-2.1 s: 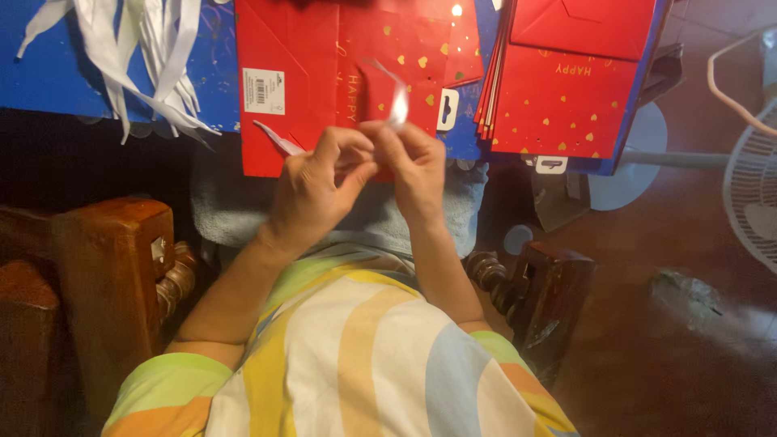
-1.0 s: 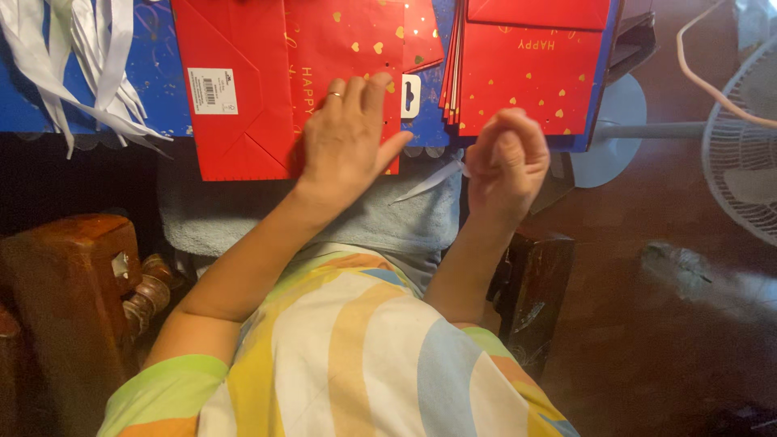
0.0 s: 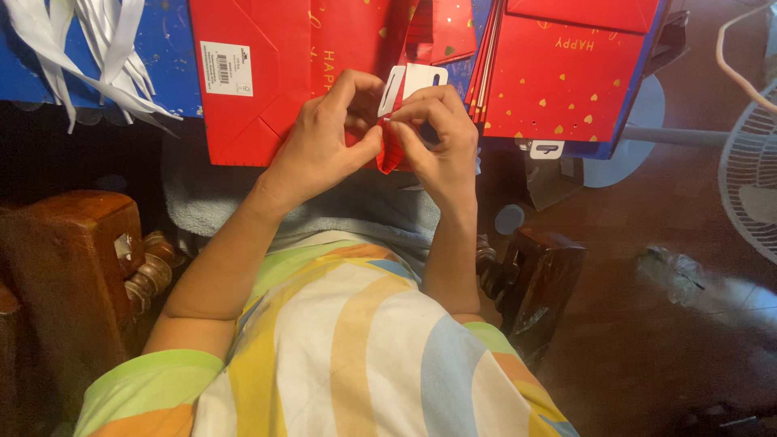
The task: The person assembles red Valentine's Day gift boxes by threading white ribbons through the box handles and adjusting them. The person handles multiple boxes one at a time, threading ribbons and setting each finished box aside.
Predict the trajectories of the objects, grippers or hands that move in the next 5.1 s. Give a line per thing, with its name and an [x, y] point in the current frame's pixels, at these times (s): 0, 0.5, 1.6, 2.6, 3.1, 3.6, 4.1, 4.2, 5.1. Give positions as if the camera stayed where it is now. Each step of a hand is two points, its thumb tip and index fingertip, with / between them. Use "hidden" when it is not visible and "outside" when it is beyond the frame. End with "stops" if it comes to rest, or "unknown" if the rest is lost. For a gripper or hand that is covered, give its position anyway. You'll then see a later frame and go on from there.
red Valentine's gift bag: [303, 70] [303, 77] [308, 78] [320, 80] [307, 77] [308, 77] [316, 80] [317, 79] [307, 77]
white satin ribbon: [395, 119] [406, 128] [362, 94] [345, 92] [338, 92] [331, 89] [329, 102] [317, 101] [260, 103]
left hand: [381, 131]/[376, 90] [380, 122]/[376, 107] [320, 74]/[319, 70] [321, 81]/[322, 76] [387, 118]/[384, 103] [361, 104]/[360, 99] [313, 70]/[317, 64] [294, 66]/[308, 61] [122, 16]/[162, 23]

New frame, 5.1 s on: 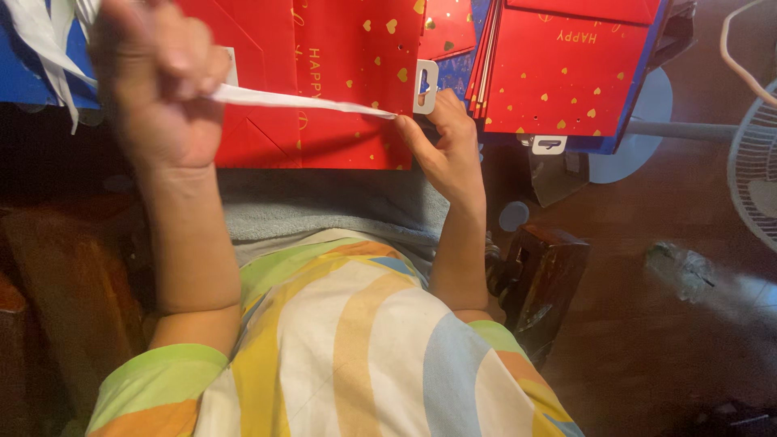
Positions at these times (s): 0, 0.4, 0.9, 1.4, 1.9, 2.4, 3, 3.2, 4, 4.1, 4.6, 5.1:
white satin ribbon: [261, 97] [357, 117] [346, 131] [335, 137] [335, 124] [325, 44] [342, 58] [344, 58] [349, 65] [356, 101] [361, 112] [362, 85]
left hand: [122, 10]/[162, 17] [380, 29]/[368, 42] [376, 37]/[366, 58] [382, 41]/[364, 70] [379, 21]/[365, 60] outside/[330, 35] [334, 21]/[354, 47] [336, 22]/[356, 48] [359, 31]/[369, 29] [368, 30]/[375, 18] [393, 45]/[389, 54] [391, 37]/[397, 58]
right hand: [398, 121]/[400, 101] [416, 107]/[433, 57] [425, 74]/[424, 22] [409, 72]/[404, 31] [403, 50]/[406, 38] [437, 35]/[432, 33] [438, 38]/[448, 7] [417, 49]/[411, 31] [441, 28]/[423, 44] [438, 33]/[421, 26] [408, 52]/[406, 34] [410, 45]/[412, 39]

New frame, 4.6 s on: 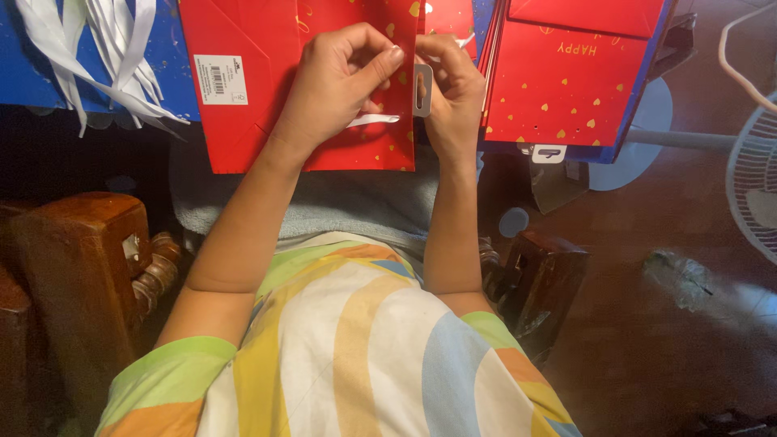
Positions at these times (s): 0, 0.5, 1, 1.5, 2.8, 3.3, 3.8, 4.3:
red Valentine's gift bag: [306, 75] [305, 75] [305, 75] [306, 75] [307, 72] [304, 59] [299, 64] [356, 63]
white satin ribbon: [364, 119] [366, 92] [378, 82] [391, 79] [474, 22] [413, 62] [350, 97] [436, 94]
left hand: [397, 54]/[393, 62] [396, 46]/[401, 67] [376, 56]/[382, 89] [384, 63]/[390, 101] [427, 124]/[392, 87] [393, 96]/[374, 88] [340, 130]/[322, 131] [439, 163]/[426, 129]
right hand: [412, 60]/[410, 43] [414, 53]/[416, 48] [447, 40]/[440, 40] [476, 41]/[463, 36] [502, 50]/[495, 41] [481, 77]/[473, 77] [384, 135]/[366, 116] [438, 124]/[444, 84]

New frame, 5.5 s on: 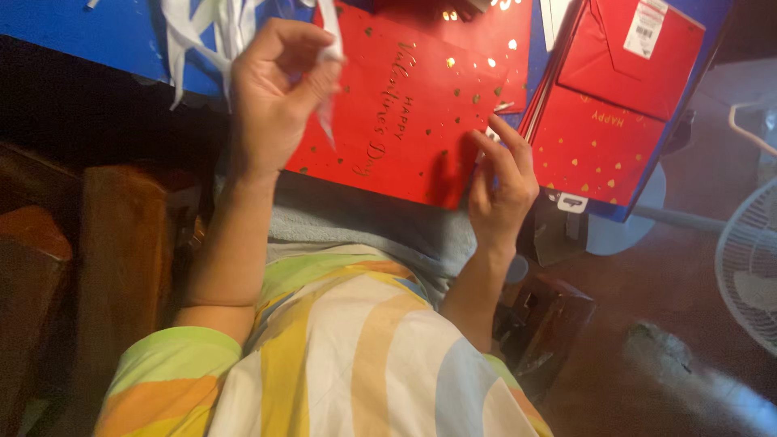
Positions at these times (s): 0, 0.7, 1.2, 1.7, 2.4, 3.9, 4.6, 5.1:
red Valentine's gift bag: [388, 109] [388, 110] [388, 110] [372, 111] [367, 113] [372, 119] stops
white satin ribbon: [333, 49] [404, 100] [513, 183] [529, 266] [437, 170] [426, 168] [413, 152] [399, 140]
left hand: [342, 66]/[329, 45] [418, 138]/[407, 100] [375, 90]/[360, 59] [454, 184]/[459, 127] [415, 167]/[424, 142] [426, 165]/[424, 160] [408, 148]/[402, 141] [373, 116]/[373, 112]
right hand: [488, 162]/[479, 133] [407, 191]/[410, 189] [643, 288]/[662, 277] [599, 293]/[608, 278] [439, 178]/[445, 171] [451, 176]/[442, 167] [442, 179]/[442, 161] [444, 182]/[445, 163]

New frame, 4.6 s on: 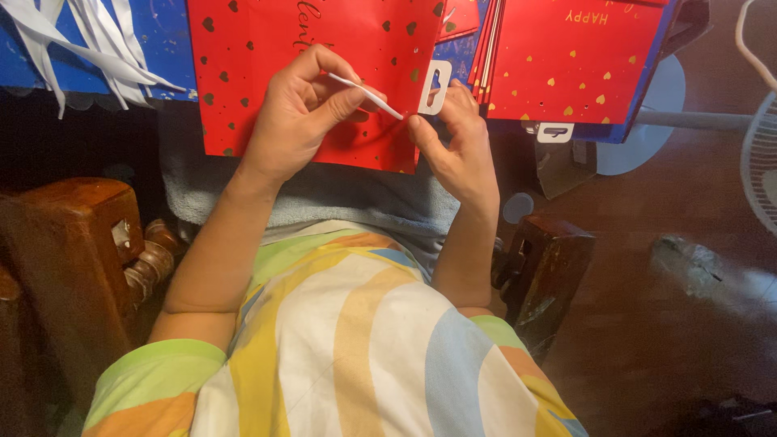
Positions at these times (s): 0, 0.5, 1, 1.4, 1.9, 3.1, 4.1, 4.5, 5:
white satin ribbon: [370, 95] [350, 83] [361, 79] [351, 83] [337, 88] [320, 94] [284, 97] [219, 103] [301, 174]
left hand: [360, 92]/[353, 84] [307, 60]/[310, 55] [395, 116]/[389, 104] [383, 108]/[379, 103] [396, 119]/[389, 109] [378, 124]/[362, 116] [124, 34]/[156, 38] [0, 84]/[39, 74] [329, 108]/[316, 103]
right hand: [411, 121]/[408, 99] [415, 124]/[412, 100] [414, 122]/[411, 97] [412, 125]/[410, 98] [416, 124]/[413, 97] [417, 124]/[414, 96] [421, 127]/[415, 100] [421, 128]/[416, 102] [423, 106]/[439, 67]

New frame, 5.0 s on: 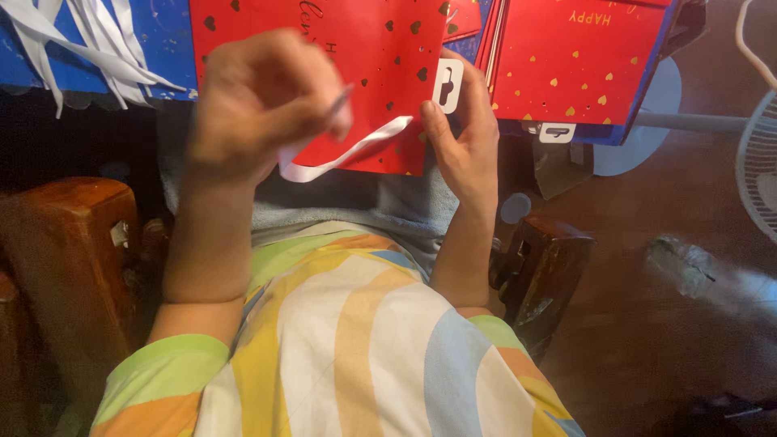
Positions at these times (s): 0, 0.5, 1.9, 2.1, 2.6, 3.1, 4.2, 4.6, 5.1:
white satin ribbon: [303, 172] [316, 162] [320, 109] [319, 96] [327, 100] [336, 94] [353, 91] [376, 71] [372, 71]
left hand: [332, 106]/[319, 101] [390, 72]/[377, 73] [364, 12]/[374, 8] [347, 10]/[360, 9] [361, 21]/[369, 16] [371, 31]/[376, 25] [391, 36]/[398, 53] [392, 40]/[411, 33] [390, 39]/[412, 39]
right hand: [425, 105]/[440, 65] [424, 110]/[432, 62] [454, 75]/[450, 68] [485, 70]/[472, 67] [453, 66]/[446, 62] [434, 70]/[438, 45] [437, 68]/[440, 57] [477, 61]/[465, 56] [437, 68]/[440, 58]

